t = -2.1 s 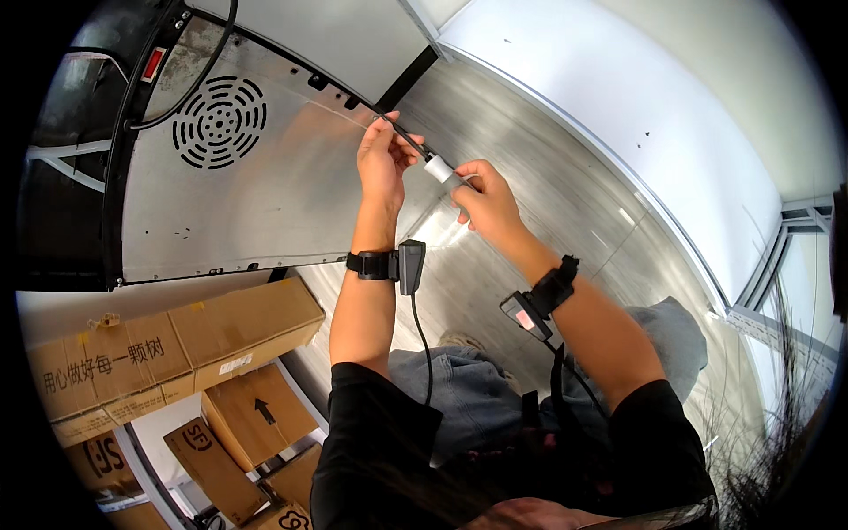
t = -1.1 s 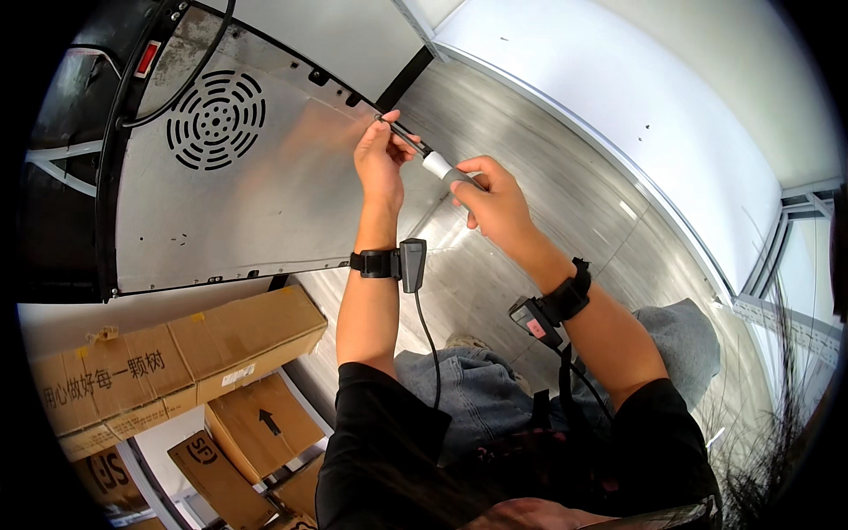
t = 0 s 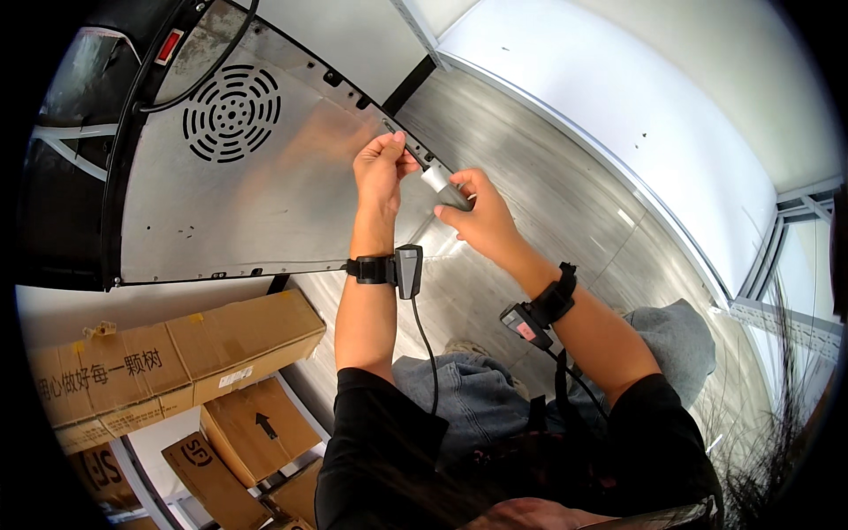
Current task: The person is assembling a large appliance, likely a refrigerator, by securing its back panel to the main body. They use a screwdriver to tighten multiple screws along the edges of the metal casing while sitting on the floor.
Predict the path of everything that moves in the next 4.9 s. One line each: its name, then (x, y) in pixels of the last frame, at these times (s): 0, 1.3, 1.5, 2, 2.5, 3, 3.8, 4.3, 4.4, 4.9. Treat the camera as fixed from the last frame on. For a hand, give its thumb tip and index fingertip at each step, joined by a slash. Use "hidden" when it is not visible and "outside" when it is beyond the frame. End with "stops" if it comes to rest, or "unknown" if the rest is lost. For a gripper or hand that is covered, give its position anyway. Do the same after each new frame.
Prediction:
gray and white screwdriver: (433, 176) (441, 176) (440, 177) (440, 177) (439, 178) (440, 179) (619, 171) (642, 171) stops
small metal screw: (384, 122) (380, 121) (382, 120) (382, 121) (380, 121) (378, 121) (586, 121) (646, 132) (644, 132) (639, 136)
left hand: (400, 133)/(405, 139) (404, 133)/(411, 133) (404, 133)/(411, 134) (399, 129)/(409, 128) (396, 131)/(406, 126) (384, 127)/(403, 125) (576, 116)/(586, 118) (620, 140)/(618, 135) (620, 143)/(619, 137) (611, 144)/(607, 142)
right hand: (443, 205)/(454, 185) (448, 205)/(458, 193) (446, 207)/(459, 186) (445, 207)/(459, 184) (446, 214)/(454, 184) (455, 213)/(461, 183) (621, 202)/(630, 183) (640, 195)/(649, 184) stops

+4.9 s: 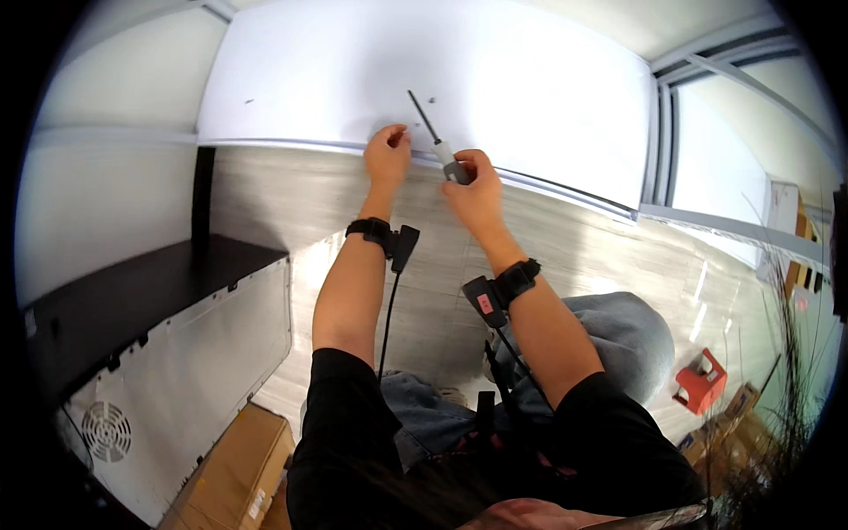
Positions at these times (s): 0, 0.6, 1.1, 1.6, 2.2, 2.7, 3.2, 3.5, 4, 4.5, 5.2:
gray and white screwdriver: (441, 150) (284, 289) (290, 284) (287, 285) (279, 286) (285, 287) stops
small metal screw: (409, 128) (398, 144) stops
left hand: (405, 131)/(401, 129) (231, 278)/(241, 264) (245, 270)/(252, 262) (241, 269)/(247, 260) (236, 271)/(243, 262) (248, 269)/(247, 262) (252, 264)/(253, 261) (251, 266)/(253, 257) (251, 265)/(254, 257) (251, 268)/(253, 268) (245, 268)/(250, 272)
right hand: (448, 183)/(458, 161) (311, 306)/(303, 284) (309, 299)/(312, 280) (304, 301)/(307, 284) (297, 298)/(301, 285) (306, 300)/(312, 288) (311, 305)/(316, 284) (307, 301)/(310, 282) (308, 300)/(311, 282) (305, 300)/(310, 278) (304, 302)/(306, 285)

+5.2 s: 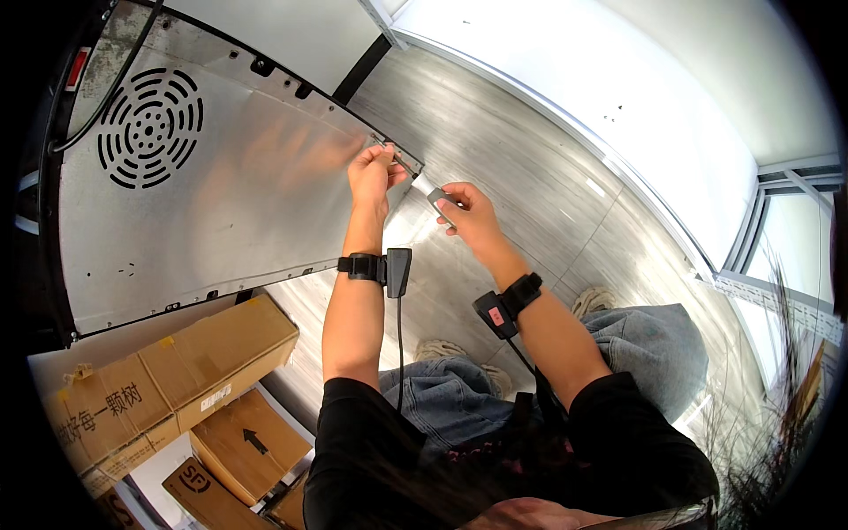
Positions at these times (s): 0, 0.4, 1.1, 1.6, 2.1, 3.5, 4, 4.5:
gray and white screwdriver: (423, 184) (420, 187) (426, 184) (423, 187) (429, 184) (479, 171) (580, 144) (572, 138)
small metal screw: (375, 139) (375, 138) (375, 136) (373, 143) (371, 133) hidden (560, 104) hidden
left hand: (391, 144)/(392, 151) (390, 146)/(394, 148) (394, 144)/(396, 143) (387, 145)/(393, 146) (377, 132)/(390, 137) (420, 119)/(440, 119) (552, 115)/(547, 120) (550, 129)/(550, 129)
right hand: (439, 203)/(443, 191) (438, 203)/(441, 194) (441, 206)/(446, 191) (443, 210)/(442, 197) (451, 208)/(450, 192) (501, 195)/(498, 183) (579, 167)/(578, 167) (573, 159)/(572, 159)

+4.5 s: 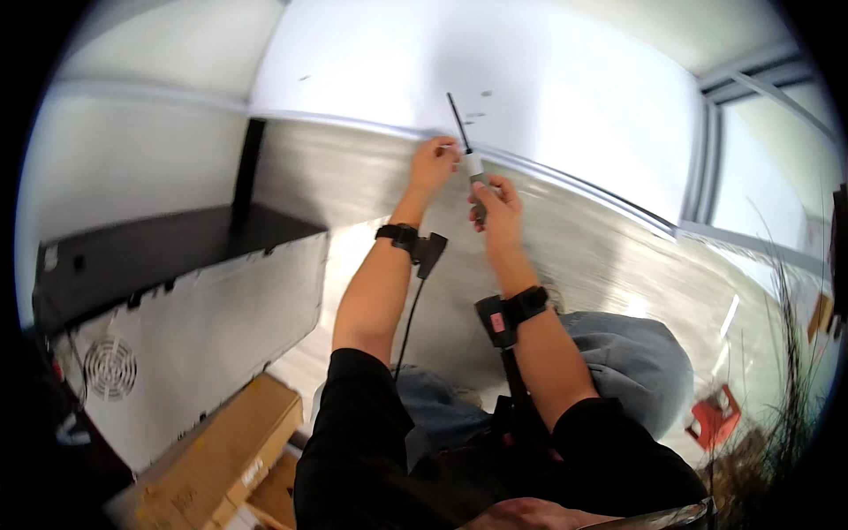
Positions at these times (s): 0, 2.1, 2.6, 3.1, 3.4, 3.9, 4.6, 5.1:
gray and white screwdriver: (472, 159) (351, 242) (352, 245) (354, 244) (354, 240) (355, 244) stops
left hand: (452, 147)/(454, 145) (314, 224)/(318, 220) (319, 222)/(324, 225) (320, 221)/(319, 222) (317, 220)/(319, 222) (321, 219)/(319, 223) stops
right hand: (477, 185)/(479, 180) (373, 250)/(377, 247) (376, 253)/(379, 249) (380, 249)/(383, 249) (382, 247)/(383, 245) (382, 248)/(382, 246) (380, 256)/(383, 245) (380, 255)/(380, 252)

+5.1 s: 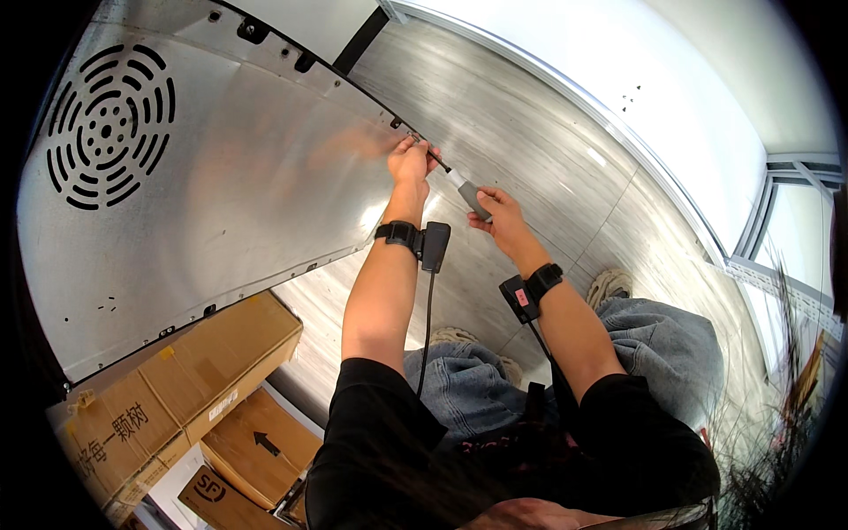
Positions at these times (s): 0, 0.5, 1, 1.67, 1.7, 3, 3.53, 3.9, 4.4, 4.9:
gray and white screwdriver: (454, 178) (465, 179) (566, 167) (627, 192) (627, 191) (383, 281) (306, 294) (259, 383) (282, 363) (296, 331)
small metal screw: (412, 134) hidden hidden (603, 93) (603, 93) hidden hidden hidden hidden hidden
left hand: (424, 143)/(420, 136) (420, 134)/(426, 132) (516, 92)/(520, 92) (603, 98)/(598, 93) (602, 98)/(598, 92) (306, 254)/(327, 241) (183, 277)/(207, 248) (126, 279)/(150, 252) (160, 247)/(196, 234) (170, 227)/(215, 207)
right hand: (481, 192)/(475, 192) (493, 194)/(486, 191) (585, 192)/(579, 185) (634, 220)/(628, 214) (633, 219)/(628, 213) (425, 289)/(404, 279) (412, 319)/(391, 276) (365, 456)/(360, 426) (378, 445)/(378, 431) (392, 420)/(395, 392)

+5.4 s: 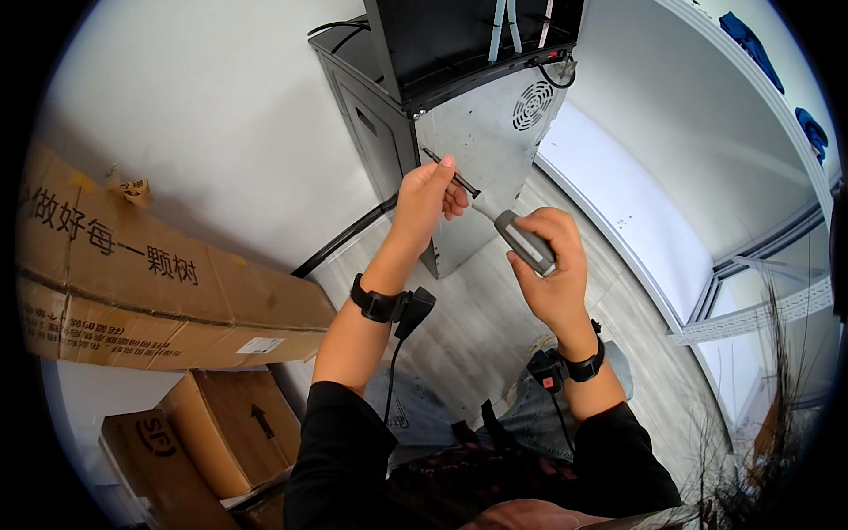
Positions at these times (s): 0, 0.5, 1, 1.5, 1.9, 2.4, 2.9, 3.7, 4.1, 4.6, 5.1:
gray and white screwdriver: (486, 207) (484, 206) (487, 203) (485, 205) (484, 206) (484, 206) (481, 206) (475, 213) (467, 219) stops
left hand: (447, 156)/(459, 181) (447, 158)/(460, 181) (454, 159)/(462, 179) (458, 159)/(460, 182) (459, 163)/(463, 182) (460, 166)/(465, 178) (467, 177)/(462, 165) (461, 175)/(465, 170) (453, 173)/(460, 169) (449, 167)/(456, 168) (442, 166)/(453, 166)
right hand: (515, 253)/(523, 222) (508, 243)/(532, 218) (512, 246)/(539, 214) (509, 249)/(534, 215) (510, 245)/(532, 213) (514, 242)/(528, 214) (514, 240)/(526, 215) (492, 259)/(510, 220) (487, 251)/(487, 226) (487, 252)/(504, 218) (480, 257)/(495, 224)

